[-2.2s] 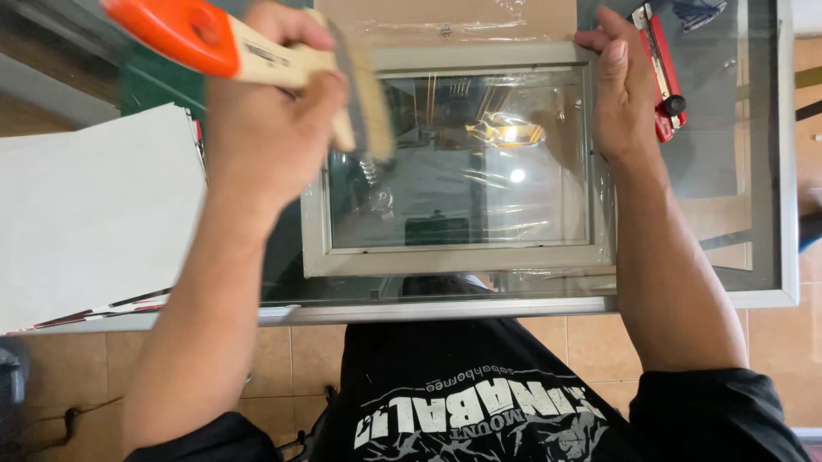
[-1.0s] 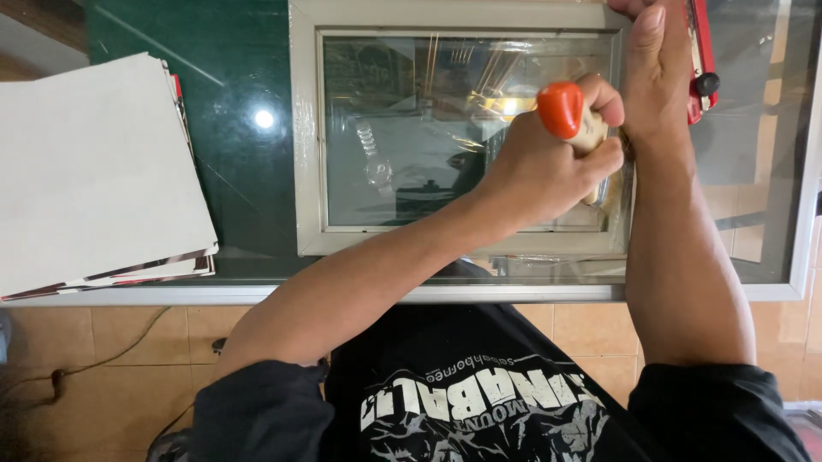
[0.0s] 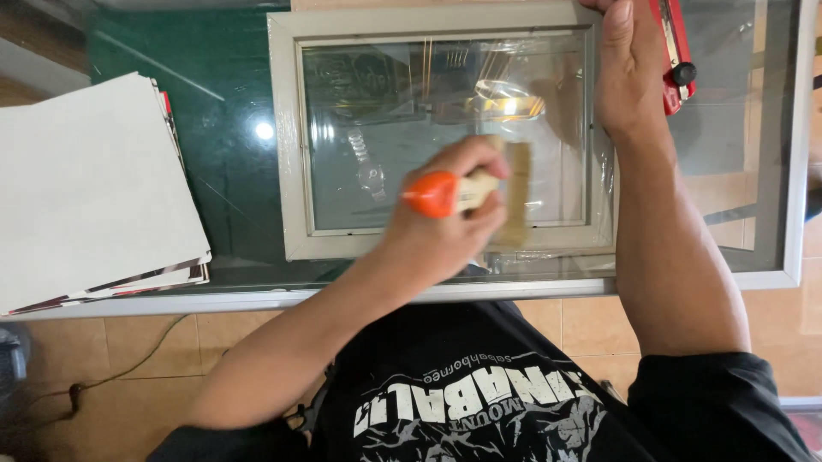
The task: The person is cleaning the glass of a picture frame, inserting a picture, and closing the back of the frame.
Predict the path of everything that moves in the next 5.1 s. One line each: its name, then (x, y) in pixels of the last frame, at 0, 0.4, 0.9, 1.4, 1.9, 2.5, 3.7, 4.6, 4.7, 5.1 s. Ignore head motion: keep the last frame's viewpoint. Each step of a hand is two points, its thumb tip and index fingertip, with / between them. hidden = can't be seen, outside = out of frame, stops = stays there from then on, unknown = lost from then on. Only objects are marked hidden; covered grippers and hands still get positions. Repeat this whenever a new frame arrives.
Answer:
wide paintbrush with orange-tipped handle: (473, 191) (288, 151) (317, 137) (397, 172) (509, 232) (635, 253) (791, 102) stops
small blue denim rag: outside outside outside outside outside outside outside (469, 112) (463, 111) (454, 112)
left hand: (497, 201)/(499, 174) (322, 185)/(313, 142) (304, 19)/outside (317, 28)/outside (317, 34)/(308, 1) (315, 37)/(307, 4) (310, 36)/(306, 2) (448, 142)/(448, 123) (446, 133)/(446, 112) (464, 140)/(452, 87)
right hand: (624, 7)/(583, 2) (416, 208)/(399, 66) (354, 135)/(345, 117) (425, 177)/(378, 165) (496, 255)/(472, 243) (593, 269)/(565, 241) (775, 91)/(819, 132) (482, 121)/(500, 91) (483, 142)/(492, 106) (479, 112)/(475, 83)

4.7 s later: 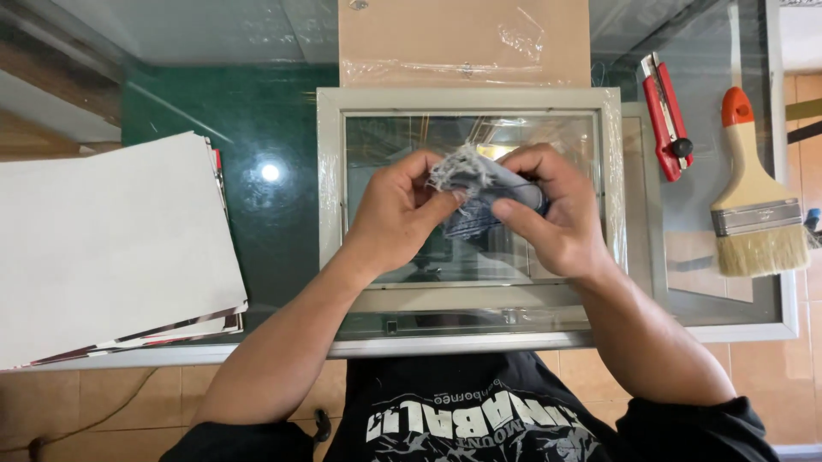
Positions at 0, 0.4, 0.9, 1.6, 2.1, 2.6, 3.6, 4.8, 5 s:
small blue denim rag: (483, 191) (475, 193) (467, 188) (474, 175) (477, 192) (603, 137) (591, 136) (413, 166) (589, 185)
left hand: (460, 199)/(461, 181) (477, 206)/(464, 159) (460, 200)/(457, 169) (462, 191)/(459, 170) (471, 199)/(470, 183) (333, 102)/(325, 74) (343, 103)/(336, 93) stops
right hand: (494, 210)/(502, 179) (491, 185)/(489, 162) (482, 201)/(477, 174) (482, 189)/(475, 150) (481, 197)/(477, 179) (614, 141)/(611, 116) (593, 149)/(604, 140) (419, 194)/(416, 183) (587, 201)/(595, 186)

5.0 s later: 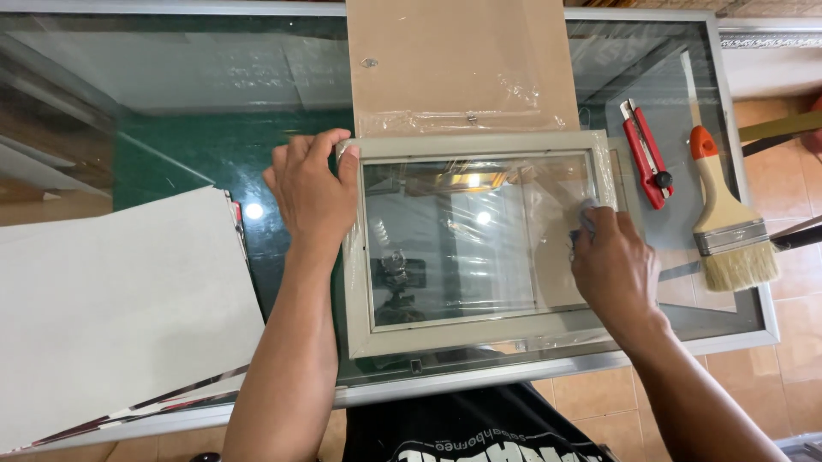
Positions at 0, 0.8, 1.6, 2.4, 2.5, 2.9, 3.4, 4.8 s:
small blue denim rag: (587, 218) (523, 246) (403, 182) (456, 300) (455, 245) (480, 297) (508, 299) (495, 268)
right hand: (585, 233)/(591, 219) (523, 267)/(512, 251) (422, 182)/(411, 188) (476, 305)/(462, 315) (475, 248)/(459, 255) (498, 298)/(484, 310) (537, 300)/(517, 306) (510, 288)/(498, 274)

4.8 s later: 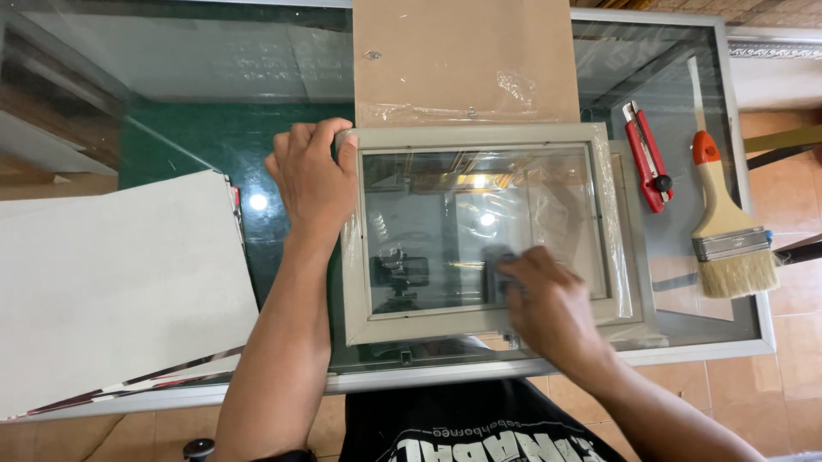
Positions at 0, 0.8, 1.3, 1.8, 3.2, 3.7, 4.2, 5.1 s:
small blue denim rag: (498, 264) (420, 211) (545, 171) (550, 157) (383, 154) (562, 186) (413, 251) (416, 230)
right hand: (513, 285)/(502, 270) (396, 243)/(401, 223) (539, 196)/(540, 176) (553, 182)/(548, 166) (392, 182)/(379, 159) (567, 209)/(560, 190) (418, 282)/(409, 257) (410, 245)/(411, 238)

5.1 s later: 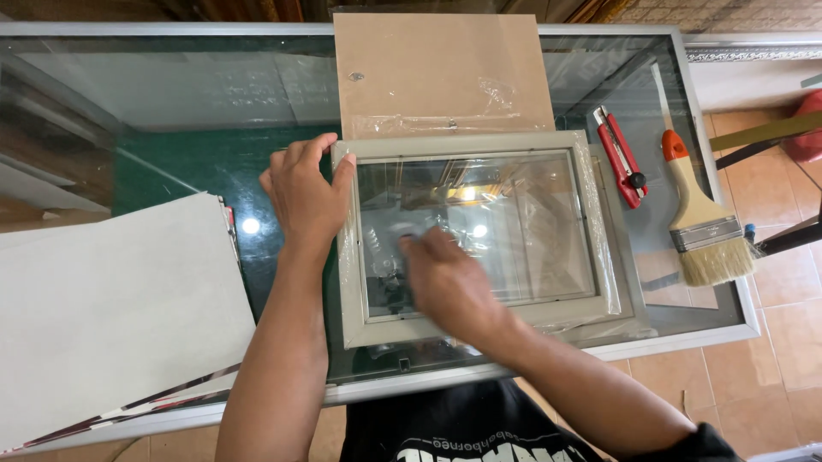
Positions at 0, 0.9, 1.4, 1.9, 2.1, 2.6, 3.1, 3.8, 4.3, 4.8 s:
small blue denim rag: (406, 239) (559, 181) (508, 179) (363, 159) (367, 195) (363, 167) (558, 156) (372, 257) (489, 207) (570, 183)
right hand: (401, 253)/(401, 247) (560, 203)/(558, 188) (509, 195)/(502, 178) (374, 182)/(363, 175) (379, 220)/(364, 218) (372, 186)/(362, 175) (563, 176)/(554, 164) (386, 283)/(370, 262) (479, 243)/(474, 215) (570, 209)/(566, 188)

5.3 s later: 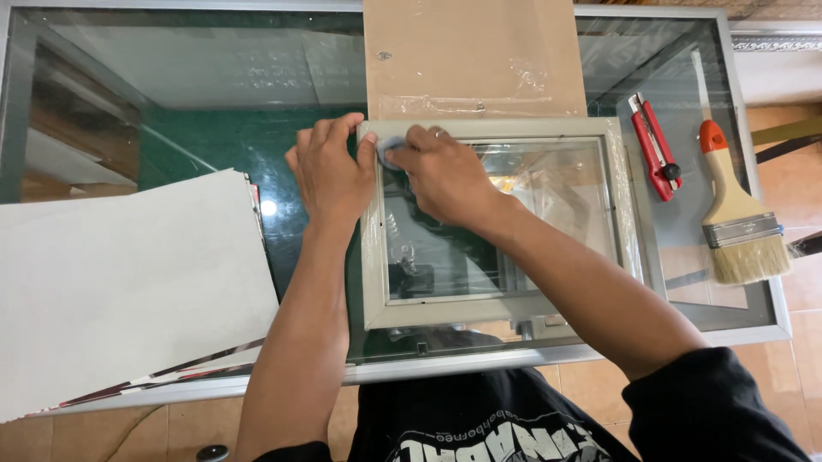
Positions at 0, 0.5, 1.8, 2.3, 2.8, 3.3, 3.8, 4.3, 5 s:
small blue denim rag: (390, 151) (597, 186) (452, 177) (499, 145) (551, 151) (577, 180) (534, 229) (406, 150) (426, 259)
left hand: (372, 138)/(362, 121) (371, 134)/(361, 116) (378, 136)/(363, 118) (380, 138)/(364, 119) (382, 138)/(367, 118) (379, 137)/(366, 117) (380, 139)/(367, 118) (374, 137)/(366, 119) (386, 145)/(383, 121)
right hand: (411, 165)/(392, 160) (608, 208)/(599, 190) (448, 193)/(446, 188) (499, 177)/(492, 148) (552, 179)/(544, 153) (584, 206)/(575, 183) (555, 259)/(529, 226) (428, 165)/(406, 151) (458, 270)/(420, 260)

